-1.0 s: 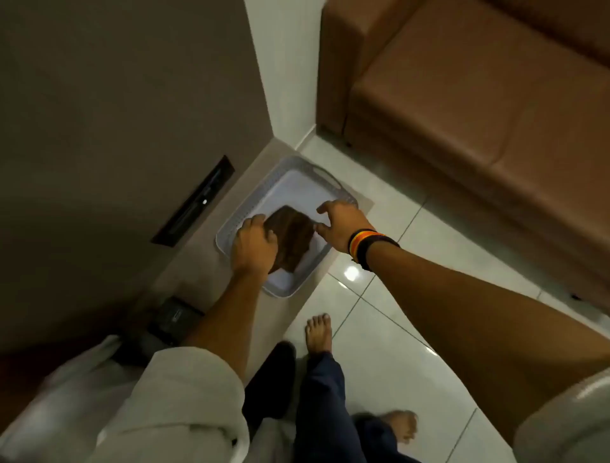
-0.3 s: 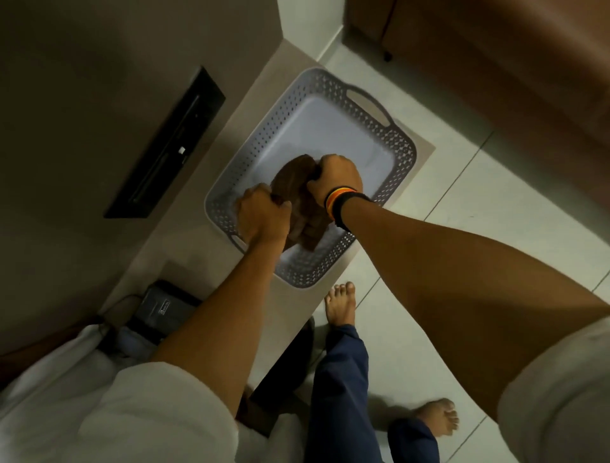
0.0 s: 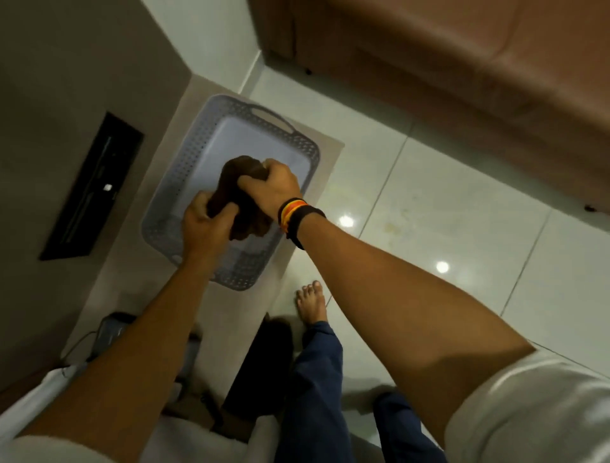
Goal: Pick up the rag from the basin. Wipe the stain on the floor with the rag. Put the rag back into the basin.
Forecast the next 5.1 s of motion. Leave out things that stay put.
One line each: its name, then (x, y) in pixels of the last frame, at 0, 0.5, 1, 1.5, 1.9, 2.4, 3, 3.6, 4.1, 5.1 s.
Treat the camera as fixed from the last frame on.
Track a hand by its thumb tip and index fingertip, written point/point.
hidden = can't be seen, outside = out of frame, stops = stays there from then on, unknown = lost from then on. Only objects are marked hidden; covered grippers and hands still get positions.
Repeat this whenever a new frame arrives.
dark brown rag: (241, 196) (452, 270) (411, 282) (411, 253) (416, 245) (411, 246) (421, 262) (423, 291) (406, 273) (417, 301)
left hand: (233, 207)/(230, 207) (438, 264)/(433, 261) (398, 282)/(390, 272) (373, 264)/(352, 217) (373, 265)/(353, 217) (373, 264)/(354, 216) (373, 266)/(353, 217) (384, 291)/(370, 239) (378, 278)/(367, 240) (407, 296)/(404, 287)
right hand: (243, 180)/(256, 183) (469, 253)/(471, 251) (431, 276)/(437, 273) (394, 247)/(414, 244) (401, 250)/(412, 234) (395, 257)/(403, 237) (405, 271)/(415, 252) (409, 298)/(419, 281) (387, 276)/(402, 262) (427, 301)/(421, 290)

